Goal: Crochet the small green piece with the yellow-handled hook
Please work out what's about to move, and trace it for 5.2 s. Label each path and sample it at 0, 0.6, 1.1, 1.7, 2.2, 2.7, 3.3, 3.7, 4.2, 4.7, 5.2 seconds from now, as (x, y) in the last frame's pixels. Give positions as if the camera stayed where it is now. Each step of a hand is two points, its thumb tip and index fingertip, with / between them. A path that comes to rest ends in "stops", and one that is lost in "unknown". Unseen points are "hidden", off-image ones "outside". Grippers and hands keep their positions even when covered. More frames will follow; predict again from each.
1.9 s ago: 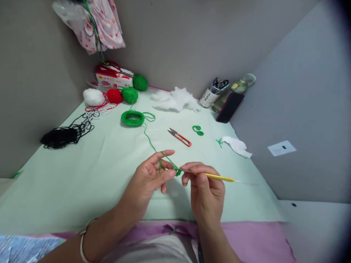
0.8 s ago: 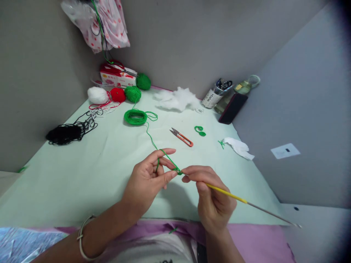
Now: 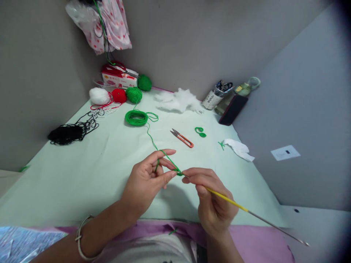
yellow-handled crochet hook: (226, 199) (220, 198) (211, 204) (193, 218) (215, 180) (223, 181) (215, 183) (228, 187) (213, 177) (211, 177) (219, 176)
left hand: (179, 171)/(175, 153) (179, 172)/(175, 155) (176, 170)/(173, 155) (182, 173)/(178, 154) (184, 179)/(183, 159) (187, 178)/(185, 155) (186, 172)/(181, 157) (184, 169)/(182, 156) (184, 170)/(180, 156) (188, 176)/(182, 158) (186, 173)/(180, 156)
right hand: (196, 183)/(187, 184) (192, 183)/(183, 184) (188, 184)/(179, 184) (180, 186)/(173, 179) (194, 174)/(188, 176) (203, 175)/(196, 176) (191, 176)/(186, 175) (198, 176)/(190, 175) (195, 172)/(188, 172) (188, 173)/(185, 172) (198, 170)/(191, 171)

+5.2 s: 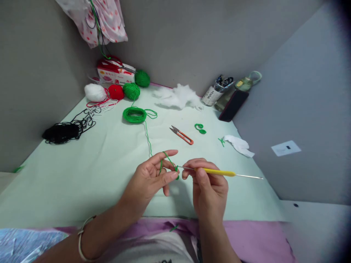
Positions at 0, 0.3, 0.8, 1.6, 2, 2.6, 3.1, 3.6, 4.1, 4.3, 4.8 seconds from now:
yellow-handled crochet hook: (219, 172) (229, 177) (224, 181) (213, 176) (217, 170) (224, 185) (195, 213) (201, 203) (216, 177) (216, 171) (225, 180)
left hand: (185, 170)/(179, 152) (184, 169)/(177, 152) (182, 174)/(176, 150) (184, 171)/(176, 148) (180, 170)/(174, 150) (178, 169)/(176, 155) (181, 167)/(179, 153) (182, 168)/(178, 153) (179, 168)/(180, 158) (179, 169)/(180, 161) (175, 170)/(178, 161)
right hand: (197, 167)/(190, 167) (205, 170)/(197, 170) (198, 174)/(190, 174) (193, 171)/(188, 171) (198, 166)/(192, 168) (198, 177)/(189, 178) (181, 182)/(172, 176) (181, 179)/(173, 173) (190, 169)/(185, 169) (195, 168)/(188, 168) (201, 175)/(190, 175)

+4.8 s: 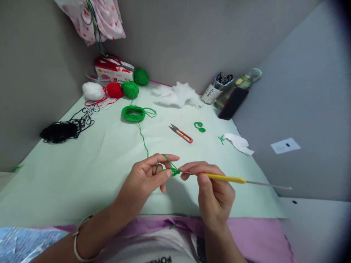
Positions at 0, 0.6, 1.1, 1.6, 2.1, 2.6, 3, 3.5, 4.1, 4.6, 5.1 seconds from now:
yellow-handled crochet hook: (225, 178) (226, 185) (228, 177) (224, 184) (249, 211) (242, 181) (191, 235) (232, 196) (196, 221) (218, 185) (216, 180)
small green crochet piece: (175, 172) (175, 168) (174, 168) (182, 180) (186, 186) (178, 182) (178, 180) (173, 175) (173, 173) (177, 180) (176, 177)
left hand: (174, 168)/(178, 160) (178, 165)/(179, 155) (176, 166)/(176, 151) (188, 178)/(184, 162) (196, 182)/(185, 158) (183, 178)/(175, 149) (186, 181)/(174, 150) (180, 175)/(171, 149) (180, 174)/(174, 153) (178, 175)/(176, 161) (181, 176)/(176, 155)
right hand: (201, 173)/(190, 174) (198, 173)/(188, 171) (204, 169)/(195, 171) (196, 176)/(189, 177) (209, 190)/(198, 191) (216, 176)/(200, 181) (177, 195)/(166, 188) (199, 181)/(189, 181) (178, 186)/(169, 181) (187, 176)/(181, 176) (188, 173)/(183, 172)

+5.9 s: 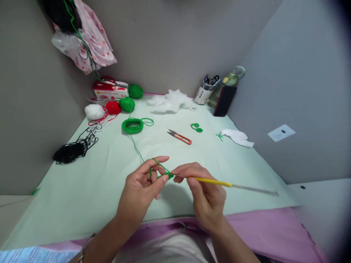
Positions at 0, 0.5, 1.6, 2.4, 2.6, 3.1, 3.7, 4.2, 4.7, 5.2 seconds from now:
yellow-handled crochet hook: (213, 182) (206, 172) (207, 167) (200, 182) (205, 185) (202, 169) (210, 176) (206, 170) (211, 171) (200, 173)
right hand: (187, 178)/(175, 179) (186, 170)/(176, 174) (192, 167)/(180, 171) (177, 175)/(168, 170) (181, 176)/(173, 169) (182, 168)/(174, 169) (187, 174)/(175, 175) (187, 168)/(178, 171) (189, 168)/(180, 168) (180, 170)/(173, 170)

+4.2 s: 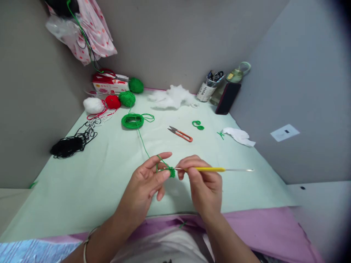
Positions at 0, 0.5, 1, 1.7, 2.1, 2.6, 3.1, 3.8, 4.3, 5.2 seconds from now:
yellow-handled crochet hook: (210, 169) (215, 170) (203, 173) (207, 166) (205, 170) (213, 165) (217, 180) (202, 169) (206, 162) (211, 195)
right hand: (189, 167)/(180, 169) (191, 166)/(182, 166) (182, 169)/(175, 168) (192, 163)/(184, 167) (186, 168)/(178, 169) (196, 165)/(186, 170) (190, 171)/(180, 170) (185, 166)/(177, 167) (192, 162)/(183, 165) (187, 178)/(177, 174)

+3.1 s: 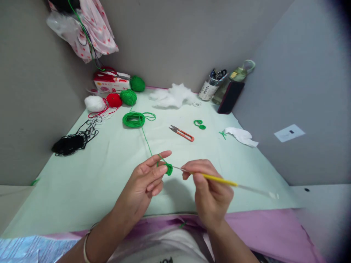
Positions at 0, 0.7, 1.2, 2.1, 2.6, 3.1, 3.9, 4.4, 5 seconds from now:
yellow-handled crochet hook: (219, 180) (204, 168) (208, 161) (213, 195) (199, 203) (212, 174) (211, 212) (219, 165) (196, 215)
small green crochet piece: (169, 169) (174, 172) (175, 173) (171, 171) (172, 176) (174, 176) (176, 175) (178, 177) (178, 173)
left hand: (173, 166)/(172, 153) (175, 166)/(173, 156) (174, 169)/(172, 155) (174, 165)/(175, 155) (175, 166)/(175, 156) (178, 169)/(172, 150) (181, 173)/(169, 148) (182, 176)/(164, 144) (183, 175)/(163, 143)
right hand: (191, 170)/(181, 169) (186, 165)/(178, 166) (193, 161)/(184, 165) (188, 177)/(178, 173) (180, 180)/(172, 172) (188, 171)/(181, 171) (187, 185)/(182, 179) (205, 165)/(194, 170) (180, 185)/(171, 180)

